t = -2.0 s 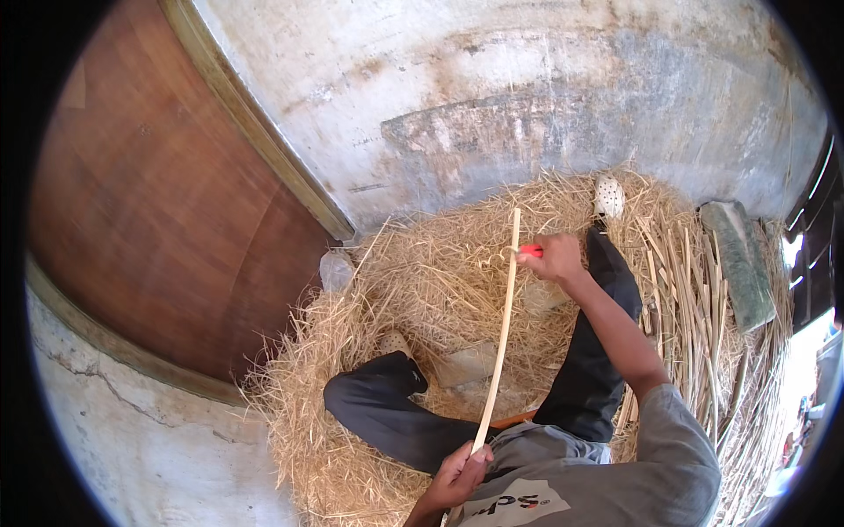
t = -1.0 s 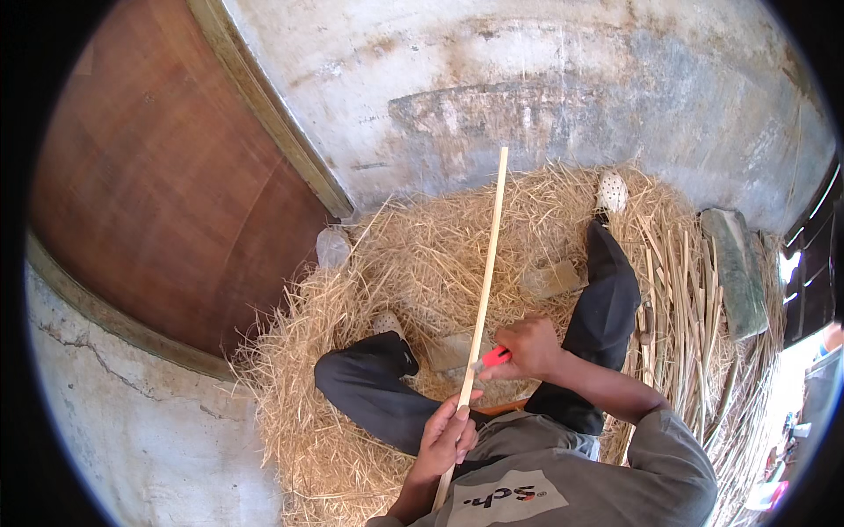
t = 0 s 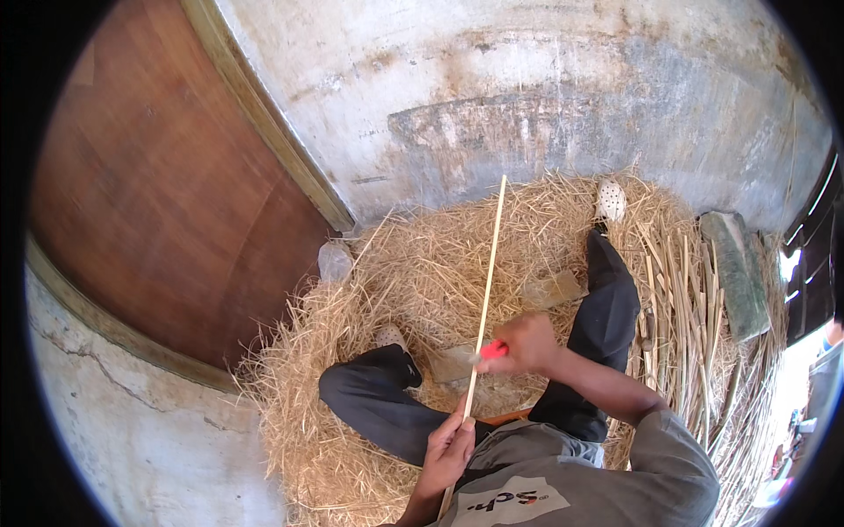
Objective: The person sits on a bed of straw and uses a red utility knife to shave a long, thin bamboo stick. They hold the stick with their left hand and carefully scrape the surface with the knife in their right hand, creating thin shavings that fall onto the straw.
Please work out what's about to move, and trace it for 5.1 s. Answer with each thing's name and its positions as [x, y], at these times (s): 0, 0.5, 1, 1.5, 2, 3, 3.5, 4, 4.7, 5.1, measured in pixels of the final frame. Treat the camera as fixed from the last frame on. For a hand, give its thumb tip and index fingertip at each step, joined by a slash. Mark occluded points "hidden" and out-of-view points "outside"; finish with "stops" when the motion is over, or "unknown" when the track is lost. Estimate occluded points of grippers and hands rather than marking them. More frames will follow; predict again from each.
long thin bamboo stick: [480, 337] [481, 340] [474, 348] [472, 356] [465, 358] [486, 352] [501, 362] [467, 351] [473, 351] [474, 348]
red utility knife: [493, 350] [501, 320] [490, 349] [495, 345] [486, 345] [508, 317] [549, 242] [495, 373] [490, 356] [492, 340]
left hand: [472, 423]/[468, 393] [475, 424]/[468, 396] [471, 417]/[461, 386] [467, 418]/[461, 385] [462, 416]/[456, 388] [475, 434]/[467, 409] [479, 457]/[474, 432] [462, 419]/[457, 392] [470, 429]/[461, 401] [470, 433]/[461, 405]
right hand: [479, 368]/[509, 345] [483, 332]/[514, 320] [474, 370]/[503, 352] [479, 368]/[511, 342] [473, 357]/[501, 333] [494, 324]/[518, 316] [534, 235]/[553, 255] [482, 391]/[512, 370] [473, 373]/[502, 349] [476, 344]/[509, 324]

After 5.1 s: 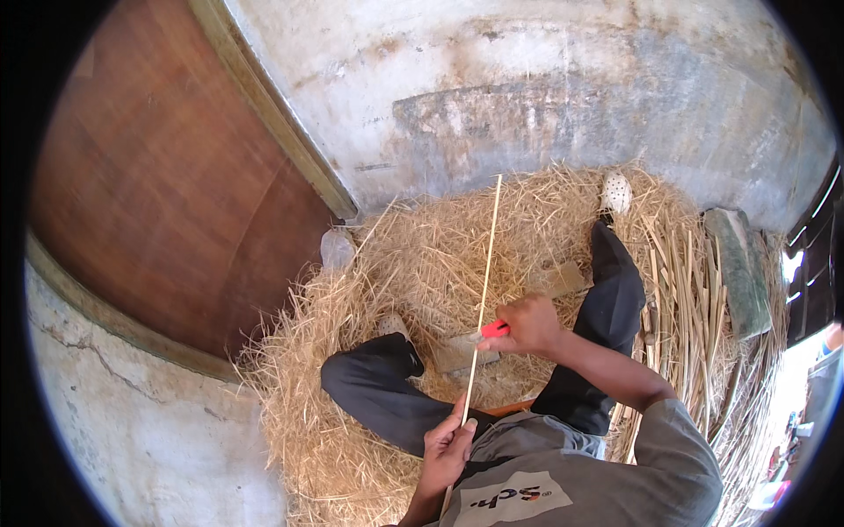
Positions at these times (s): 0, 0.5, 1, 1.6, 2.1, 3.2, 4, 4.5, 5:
long thin bamboo stick: [479, 337] [493, 343] [500, 350] [476, 338] [490, 342] [483, 335] [495, 335] [509, 339] [513, 338]
red utility knife: [496, 329] [524, 250] [511, 295] [491, 356] [516, 262] [505, 317] [520, 276] [538, 243] [548, 218]
left hand: [473, 424]/[465, 395] [478, 441]/[472, 409] [475, 457]/[471, 425] [472, 424]/[467, 393] [479, 431]/[475, 402] [473, 414]/[473, 382] [476, 445]/[472, 410] [480, 461]/[479, 427] [481, 463]/[483, 430]
right hand: [480, 333]/[514, 313] [505, 263]/[530, 255] [573, 191]/[586, 217] [476, 376]/[508, 349] [496, 280]/[529, 279] [487, 339]/[523, 324] [504, 278]/[527, 275] [519, 248]/[540, 247] [534, 217]/[556, 223]

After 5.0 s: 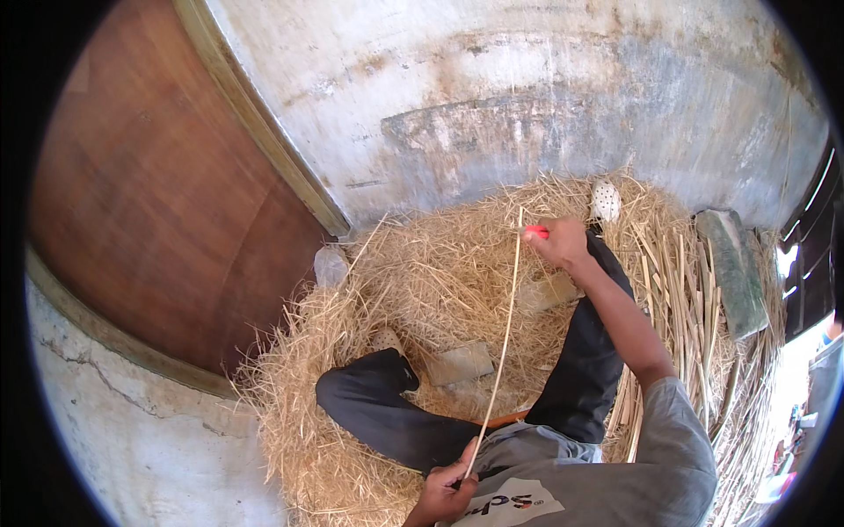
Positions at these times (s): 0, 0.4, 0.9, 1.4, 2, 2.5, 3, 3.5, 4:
long thin bamboo stick: [504, 353] [478, 348] [484, 351] [484, 345] [508, 348] [545, 359] [480, 340] [476, 345] [500, 352]
red utility knife: [537, 233] [530, 328] [504, 324] [501, 336] [533, 252] [517, 304] [497, 359] [496, 323] [526, 252]
left hand: [475, 475]/[476, 443] [466, 444]/[465, 410] [477, 441]/[474, 402] [474, 446]/[471, 406] [484, 469]/[482, 434] [485, 477]/[487, 444] [470, 425]/[473, 392] [469, 436]/[471, 398] [479, 456]/[482, 419]
right hand: [523, 232]/[545, 237] [511, 337]/[535, 330] [487, 344]/[521, 324] [484, 336]/[518, 322] [514, 257]/[540, 254] [561, 189]/[576, 211] [483, 373]/[514, 356] [477, 337]/[511, 321] [506, 254]/[529, 260]

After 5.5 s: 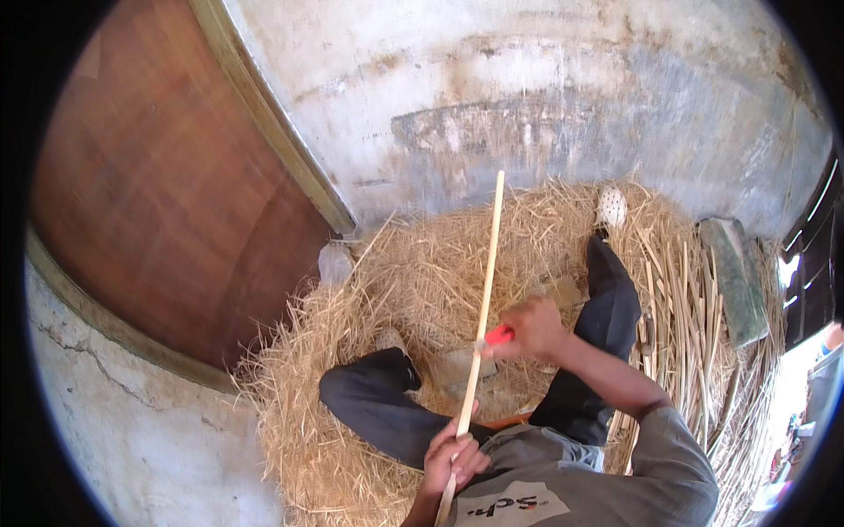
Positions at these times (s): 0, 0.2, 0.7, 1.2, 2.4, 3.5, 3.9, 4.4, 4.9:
long thin bamboo stick: [479, 343] [489, 354] [483, 344] [508, 352] [482, 341] [472, 348] [474, 345] [512, 346] [482, 340]
red utility knife: [498, 336] [517, 277] [504, 322] [537, 249] [496, 350] [486, 358] [493, 321] [569, 195] [508, 298]
left hand: [466, 439]/[474, 404] [469, 449]/[478, 415] [471, 443]/[476, 408] [483, 464]/[490, 427] [479, 435]/[470, 398] [462, 440]/[455, 405] [462, 443]/[456, 410] [475, 466]/[472, 430] [471, 443]/[466, 405]
right hand: [484, 350]/[515, 330] [498, 287]/[523, 288] [485, 336]/[516, 321] [515, 253]/[533, 258] [482, 365]/[507, 340] [474, 348]/[508, 331] [477, 332]/[510, 314] [551, 186]/[568, 217] [485, 333]/[520, 320]

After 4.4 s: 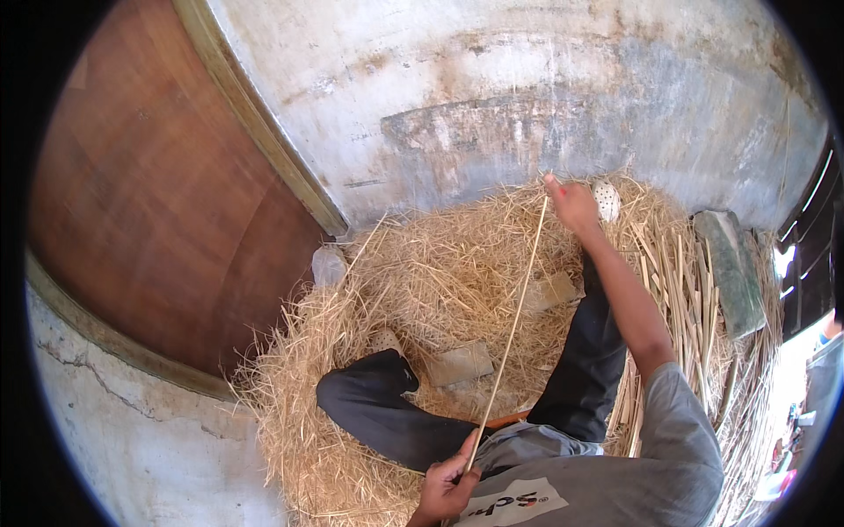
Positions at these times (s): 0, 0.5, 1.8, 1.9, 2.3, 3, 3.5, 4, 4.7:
long thin bamboo stick: [508, 347] [478, 341] [494, 355] [509, 362] [434, 349] [374, 217] [403, 256] [385, 258] [378, 271]
red utility knife: [562, 192] [502, 299] [515, 253] [539, 226] hidden hidden [591, 437] hidden hidden
banded wooden machete sheath: [644, 339] [644, 339] [644, 339] [644, 339] [644, 339] [644, 339] [646, 332] [641, 321] [651, 309]
left hand: [475, 467]/[471, 431] [470, 445]/[464, 407] [481, 464]/[476, 427] [487, 472]/[484, 437] [443, 419]/[441, 388] [387, 231]/[398, 232] [430, 282]/[430, 278] [413, 276]/[419, 279] [404, 285]/[410, 286]
right hand: [543, 184]/[561, 214] [480, 334]/[515, 320] [498, 260]/[521, 265] [523, 220]/[543, 237] [553, 285]/[557, 309] [599, 397]/[599, 404] [631, 374]/[635, 374] [639, 340]/[643, 342] [665, 422]/[669, 416]

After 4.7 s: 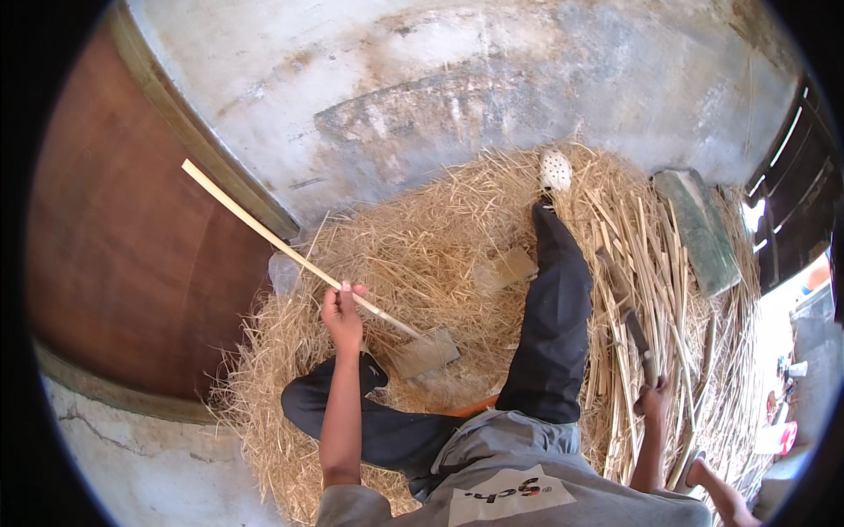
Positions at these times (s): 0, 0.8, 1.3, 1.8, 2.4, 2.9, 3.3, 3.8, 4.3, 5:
long thin bamboo stick: [320, 274] [320, 268] [322, 262] [305, 270] [317, 280] [282, 281] [294, 255] [300, 243] [301, 245] [334, 257]
machete with wooden handle: [637, 336] [716, 356] [558, 256] [391, 347] [458, 357] [456, 353] [395, 314] [396, 327] [412, 343] [418, 358]
banded wooden machete sheath: [615, 279] [584, 372] stops
left hand: [348, 285]/[355, 285] [343, 280]/[350, 281] [325, 257]/[334, 255] [292, 243]/[318, 248] [288, 272]/[323, 295] [254, 268]/[295, 290] [268, 241]/[307, 271] [275, 228]/[311, 257] [276, 226]/[311, 254] unknown
right hand: [645, 392]/[649, 386] [765, 393]/[773, 370] [605, 341]/[617, 330] [436, 415]/[438, 389] [467, 384]/[471, 371] [467, 384]/[472, 386] [422, 397]/[432, 394] [420, 402]/[421, 394] [428, 395]/[431, 385] [424, 391]/[427, 387]

